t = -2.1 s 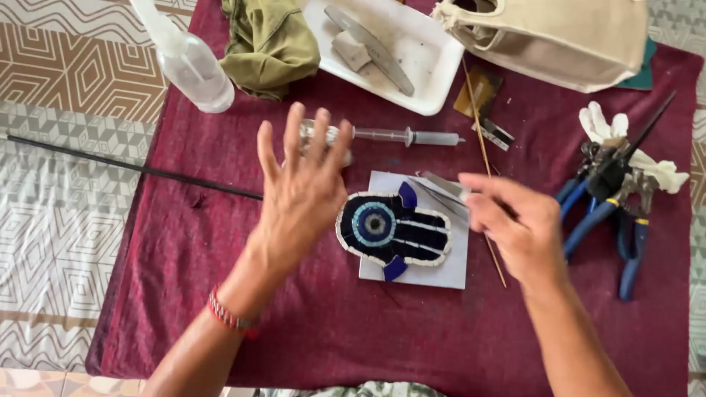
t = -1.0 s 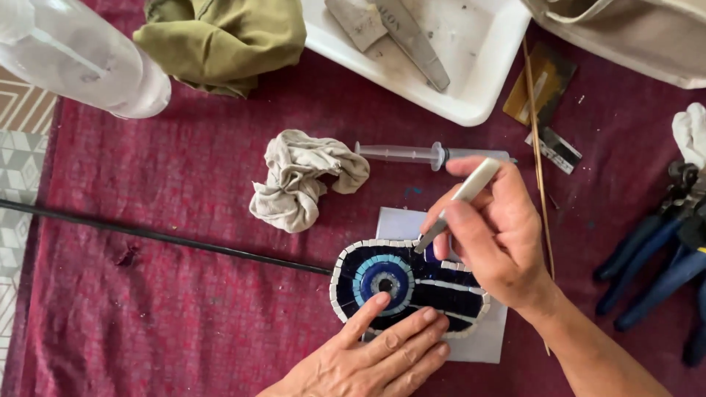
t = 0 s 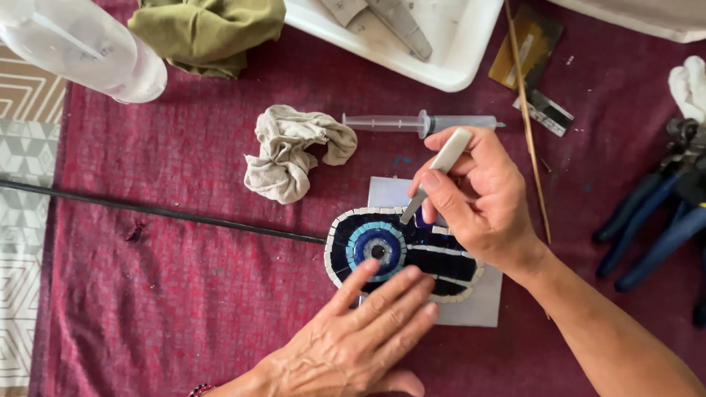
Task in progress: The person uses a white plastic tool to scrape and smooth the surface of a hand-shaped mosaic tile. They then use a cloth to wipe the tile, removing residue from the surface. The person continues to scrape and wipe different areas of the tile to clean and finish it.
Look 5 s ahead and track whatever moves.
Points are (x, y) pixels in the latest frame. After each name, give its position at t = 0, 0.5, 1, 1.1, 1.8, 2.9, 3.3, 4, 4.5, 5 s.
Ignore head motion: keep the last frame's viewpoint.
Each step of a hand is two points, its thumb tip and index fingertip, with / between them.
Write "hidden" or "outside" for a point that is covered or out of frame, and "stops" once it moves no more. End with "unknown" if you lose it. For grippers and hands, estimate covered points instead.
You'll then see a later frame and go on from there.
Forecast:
white-handled scraper tool: (437, 173) (491, 175) (554, 238) (565, 213) (423, 292) (417, 272) (420, 270) (417, 269) (414, 264) (416, 272)
metal tweezers: hidden hidden (491, 205) (495, 199) (518, 170) stops
left hand: (426, 388)/(434, 306) (374, 298)/(378, 262) (377, 300)/(351, 225) (378, 296)/(341, 226) (388, 340)/(385, 309) (393, 329)/(379, 288) stops
right hand: (428, 175)/(433, 154) (461, 186)/(469, 175) (498, 231)/(511, 226) (521, 203)/(520, 201) (414, 282)/(419, 282) (406, 269)/(409, 268) (410, 265)/(411, 267) (406, 263)/(407, 267) (403, 257)/(405, 259) (405, 263)/(406, 270)

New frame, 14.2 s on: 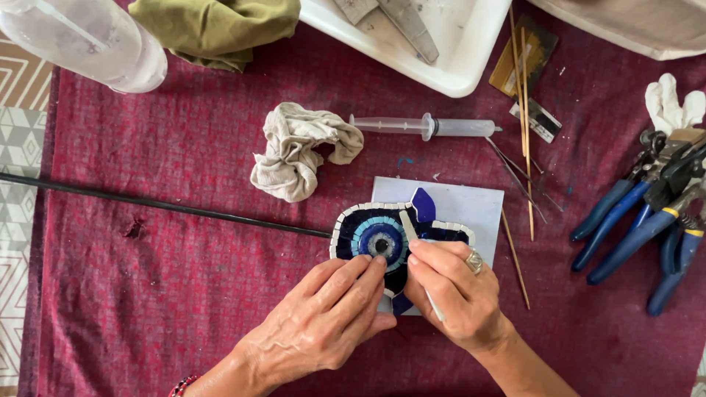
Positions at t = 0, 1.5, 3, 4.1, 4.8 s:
white-handled scraper tool: (420, 265) (420, 265) (423, 272) (458, 273) (444, 220)
crumpled off-white cloth: (300, 149) (300, 149) (300, 149) (300, 149) (313, 141)
left hand: (401, 317)/(384, 277) (400, 317)/(383, 278) (401, 317)/(385, 273) (306, 231)/(327, 202) (323, 186)/(317, 185)
right hand: (410, 255)/(412, 263) (407, 256)/(411, 264) (413, 263)/(416, 268) (448, 273)/(459, 275) (433, 216)/(432, 211)

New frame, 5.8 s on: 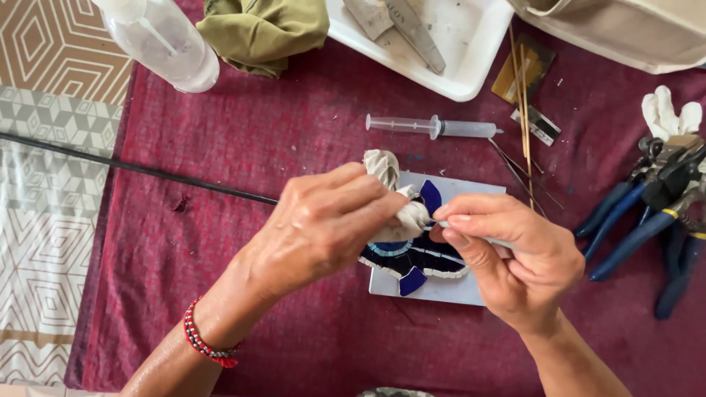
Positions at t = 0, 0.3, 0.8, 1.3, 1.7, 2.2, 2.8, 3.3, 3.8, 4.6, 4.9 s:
white-handled scraper tool: (474, 235) (519, 181) (472, 163) (454, 168) stops
crumpled off-white cloth: (395, 198) (330, 153) (318, 149) stops
left hand: (399, 208)/(403, 206) (311, 123)/(319, 116) (400, 281)/(419, 267) (415, 293)/(421, 249) (414, 301)/(417, 249) stops
right hand: (449, 229)/(450, 225) (496, 181)/(562, 146) (455, 166)/(466, 140) (439, 172)/(457, 150) (436, 174)/(456, 154) (441, 171)/(458, 154) (436, 174)/(453, 158) (434, 175)/(453, 158) (435, 175)/(453, 160) (441, 173)/(463, 158) (436, 176)/(458, 160)

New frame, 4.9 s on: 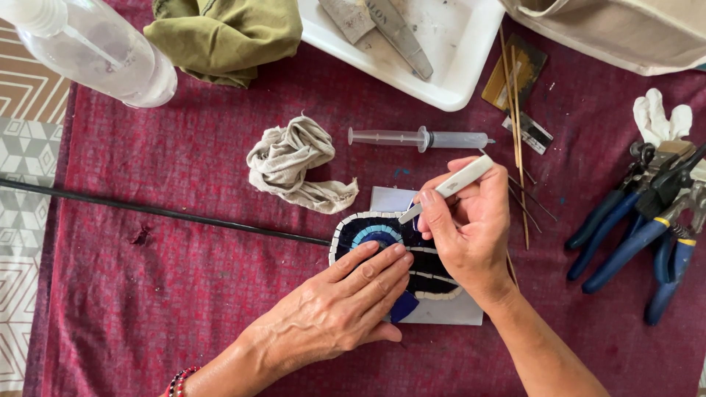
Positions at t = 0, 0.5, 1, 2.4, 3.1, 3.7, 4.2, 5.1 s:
white-handled scraper tool: (446, 189) (447, 189) (448, 191) (447, 196) (467, 199) (530, 249) (514, 246) (480, 231)
left hand: (410, 333)/(409, 274) (409, 333)/(409, 275) (409, 333)/(408, 275) (402, 307)/(380, 240) (400, 313)/(382, 237) (399, 361)/(388, 293) (406, 360)/(400, 294) (394, 356)/(378, 294)
right hand: (428, 194)/(452, 176) (430, 193)/(455, 176) (429, 196)/(453, 177) (425, 200)/(458, 187) (444, 201)/(480, 189) (507, 249)/(537, 238) (508, 247)/(515, 239) (469, 228)/(501, 219)

